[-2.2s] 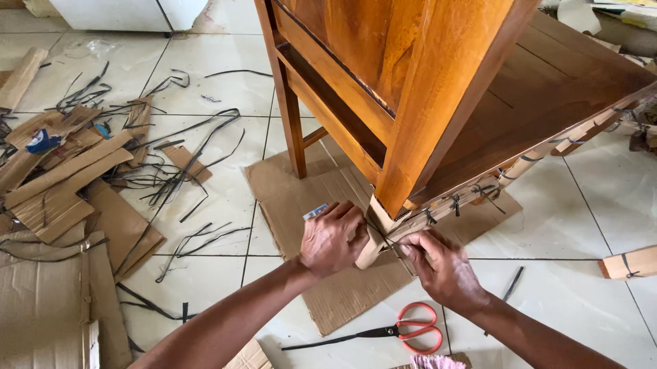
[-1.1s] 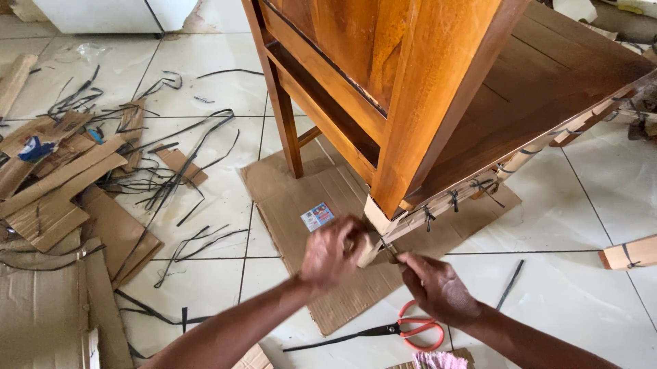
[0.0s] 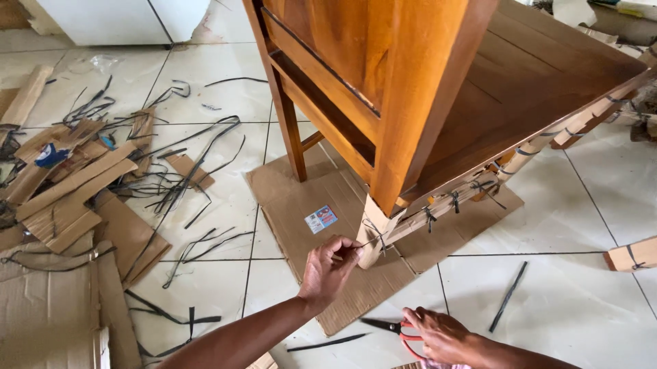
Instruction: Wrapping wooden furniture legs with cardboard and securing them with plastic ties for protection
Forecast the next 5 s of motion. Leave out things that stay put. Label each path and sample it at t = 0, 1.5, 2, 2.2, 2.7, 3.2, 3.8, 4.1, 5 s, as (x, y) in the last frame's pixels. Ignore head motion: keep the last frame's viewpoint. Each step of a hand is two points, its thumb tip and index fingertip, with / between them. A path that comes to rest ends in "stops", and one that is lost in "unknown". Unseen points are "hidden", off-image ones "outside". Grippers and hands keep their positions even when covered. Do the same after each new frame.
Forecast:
red-handled scissors: (402, 329) (397, 285) (394, 287) (395, 297) (405, 339) (410, 343) (404, 341) stops
black plastic tie with a flared shiny end: (167, 315) (167, 315) (167, 315) (167, 315) (167, 315) (167, 315) (164, 332) (218, 308) (311, 273)
left hand: (361, 253)/(361, 253) (360, 257)/(360, 258) (362, 263)/(360, 266) (357, 286)/(356, 286) (313, 289)/(309, 283) (196, 314)/(199, 315) (195, 333)/(197, 325) (278, 286)/(287, 268) (297, 238)/(297, 241)
right hand: (434, 336)/(407, 311) (386, 300)/(383, 279) (382, 297)/(376, 282) (387, 316)/(390, 301) (421, 351)/(403, 332) (377, 329)/(372, 323) (368, 341)/(361, 336) (355, 335)/(348, 328) (370, 302)/(376, 314)

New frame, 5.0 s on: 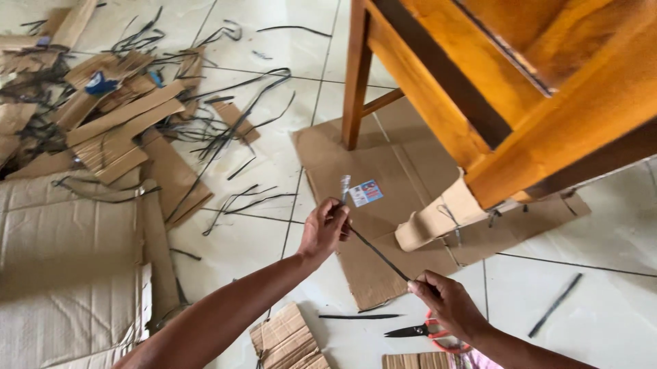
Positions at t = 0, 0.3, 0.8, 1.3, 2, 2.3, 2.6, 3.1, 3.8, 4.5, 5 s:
black plastic tie with a flared shiny end: (376, 250) (409, 243) (524, 263) (462, 230) (428, 238) (439, 257) (432, 259) (443, 263) (448, 250) (440, 239) (435, 234)
left hand: (347, 210)/(347, 213) (367, 212)/(368, 214) (431, 239)/(423, 201) (436, 233)/(435, 180) (411, 230)/(410, 232) (426, 239)/(424, 247) (427, 245)/(426, 251) (427, 264)/(432, 264) (424, 249)/(423, 254) (418, 231)/(413, 240) (428, 249)/(427, 238)
right hand: (412, 287)/(416, 300) (449, 275)/(440, 284) (526, 220)/(508, 222) (443, 231)/(447, 232) (449, 244)/(441, 243) (427, 266)/(420, 276) (417, 275)/(407, 271) (427, 245)/(429, 244) (444, 267)/(441, 266) (433, 245)/(432, 247) (424, 250)/(424, 242)

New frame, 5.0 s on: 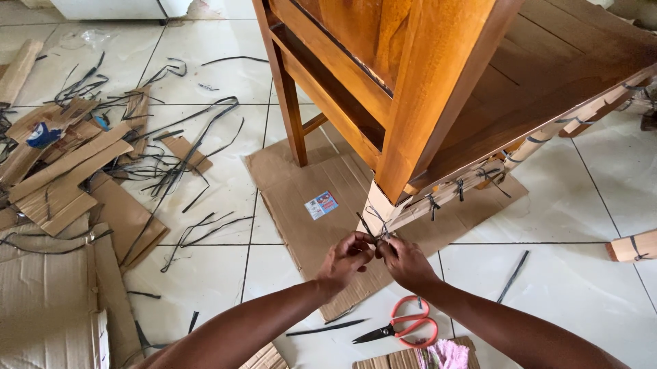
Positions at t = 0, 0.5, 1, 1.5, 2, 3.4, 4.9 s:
black plastic tie with a flared shiny end: (373, 239) (370, 244) (375, 238) (385, 244) (390, 253) (376, 240) (372, 237)
left hand: (374, 254)/(374, 243) (372, 263)/(373, 254) (352, 238)/(343, 248) (385, 266)/(377, 266) (391, 272)/(382, 266) (367, 252)/(358, 234) (372, 252)/(369, 247)
right hand: (380, 255)/(378, 247) (377, 259)/(376, 251) (393, 241)/(400, 233) (392, 236)/(392, 239) (388, 264)/(401, 268) (396, 251)/(389, 245) (385, 245)/(383, 248)

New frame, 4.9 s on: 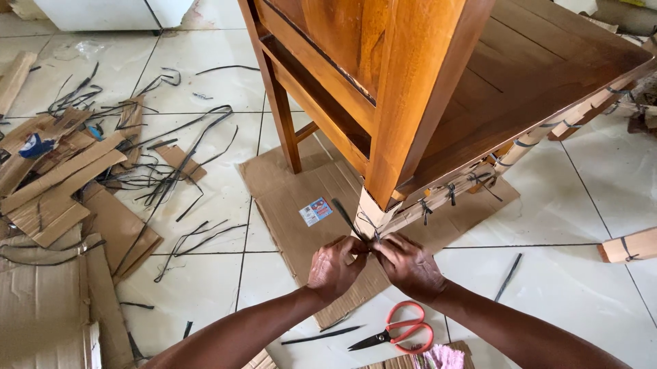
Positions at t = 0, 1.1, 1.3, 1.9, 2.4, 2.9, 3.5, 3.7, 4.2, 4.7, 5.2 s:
black plastic tie with a flared shiny end: (364, 242) (368, 246) (368, 245) (368, 245) (371, 252) (369, 251) (364, 245) (365, 246) (379, 253) stops
left hand: (365, 257)/(362, 252) (347, 242)/(344, 239) (347, 233)/(347, 231) (352, 228)/(345, 234) (366, 247)/(368, 262) (364, 254)/(357, 262) (354, 249)/(357, 246) (357, 261)/(356, 246) (279, 314)/(285, 298) (191, 326)/(191, 318) (153, 301)/(147, 293)
right hand: (378, 250)/(376, 253) (392, 253)/(391, 255) (394, 259)/(396, 261) (387, 268)/(384, 263) (392, 279)/(390, 284) (397, 276)/(397, 277) (399, 293)/(404, 293) (399, 296)/(403, 297) (388, 324)/(388, 320) (342, 332)/(337, 330) (309, 338)/(295, 311)

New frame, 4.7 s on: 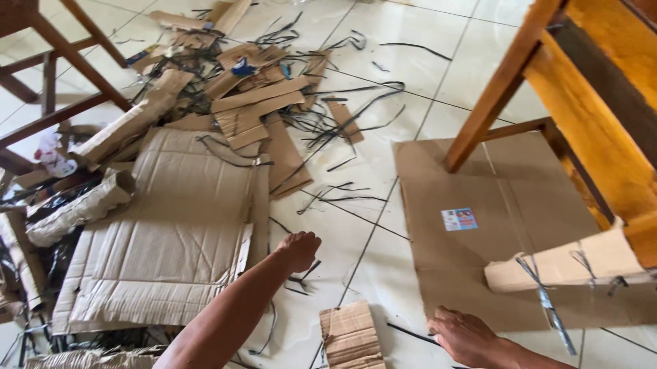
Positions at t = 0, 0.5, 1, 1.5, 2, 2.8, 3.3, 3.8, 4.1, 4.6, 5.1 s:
long black plastic strip: (344, 124) (344, 124) (350, 117) (376, 172) (390, 180) (370, 226) (361, 233) stops
short thin black plastic tie: (353, 157) (353, 157) (353, 157) (353, 157) (353, 157) (353, 157) (353, 157) (392, 185) (450, 266) (465, 295) (563, 313)
left hand: (308, 255)/(309, 249) (288, 220)/(285, 211) (293, 205)/(285, 193) (374, 266)/(376, 265) (403, 295)/(415, 294) (407, 291)/(401, 287) (361, 224)/(363, 222) (387, 229)/(397, 225) (441, 292)/(444, 293) (430, 268)/(431, 268) (498, 290)/(500, 248)
right hand: (440, 338)/(434, 332) (399, 323)/(393, 291) (401, 327)/(394, 297) (384, 283)/(379, 275) (413, 233)/(402, 228) (445, 328)/(444, 331) (426, 351)/(418, 352) (436, 322)/(431, 318) (458, 289)/(451, 275) (493, 330)/(500, 341) (572, 332)/(562, 331)

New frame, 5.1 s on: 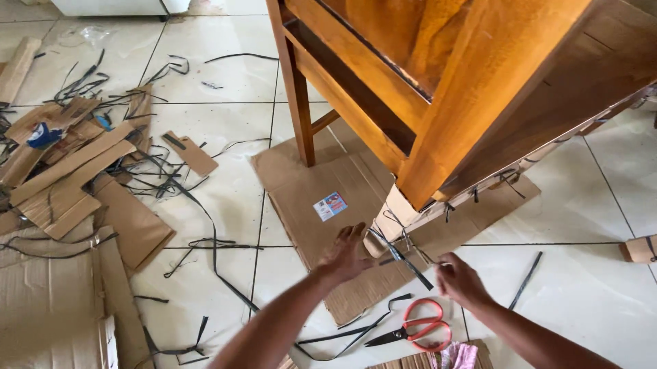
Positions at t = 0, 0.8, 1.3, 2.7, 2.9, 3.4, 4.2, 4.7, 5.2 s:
short thin black plastic tie: (423, 256) (412, 248) (386, 248) (380, 260) (385, 263) (386, 268) (381, 264) (377, 268) (375, 263)
left hand: (374, 263)/(364, 224) (392, 241)/(378, 231) (379, 250)/(376, 223) (375, 260)/(381, 264) (380, 259)/(384, 263) (382, 265)/(385, 269) (374, 272)/(377, 271) (381, 280)/(380, 280) (373, 272)/(375, 274)
right hand: (436, 266)/(433, 268) (419, 256)/(414, 249) (397, 250)/(399, 248) (394, 264)/(391, 256) (394, 279)/(389, 278) (399, 288)/(393, 280) (385, 264)/(383, 259) (383, 275)/(376, 262) (390, 274)/(380, 269)

